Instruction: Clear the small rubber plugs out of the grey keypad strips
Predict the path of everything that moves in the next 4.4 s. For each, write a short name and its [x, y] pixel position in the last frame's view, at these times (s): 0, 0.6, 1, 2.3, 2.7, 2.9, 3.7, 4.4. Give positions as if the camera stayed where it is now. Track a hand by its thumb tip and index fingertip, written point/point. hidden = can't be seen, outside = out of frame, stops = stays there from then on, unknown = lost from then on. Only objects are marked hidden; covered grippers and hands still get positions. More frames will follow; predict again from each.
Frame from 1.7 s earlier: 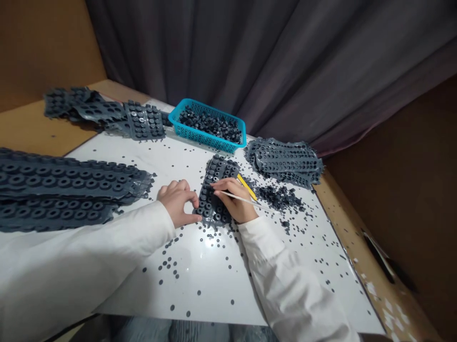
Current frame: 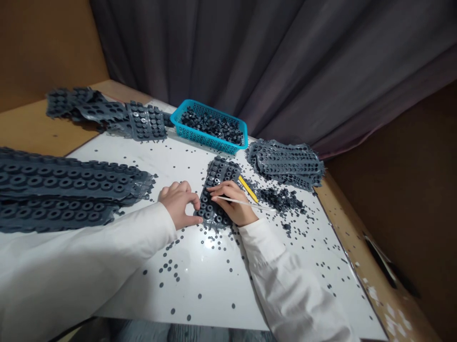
thin wooden stick: [239, 201] [245, 194] [240, 201] [251, 202] [238, 217] [243, 201] [250, 196] [247, 196]
grey rubber keypad strip: [218, 194] [219, 195] [219, 196] [217, 211] stops
left hand: [201, 217]/[195, 211] [201, 218]/[195, 211] [201, 218]/[195, 211] [200, 208]/[201, 202] [201, 208]/[203, 196] [201, 207]/[203, 196] [201, 208]/[204, 196] [201, 208]/[203, 201]
right hand: [212, 198]/[211, 199] [214, 191]/[214, 193] [213, 188]/[211, 190] [217, 203]/[216, 204] [215, 200]/[210, 203] [217, 196]/[216, 197] [220, 188]/[217, 187] [217, 193]/[216, 194]

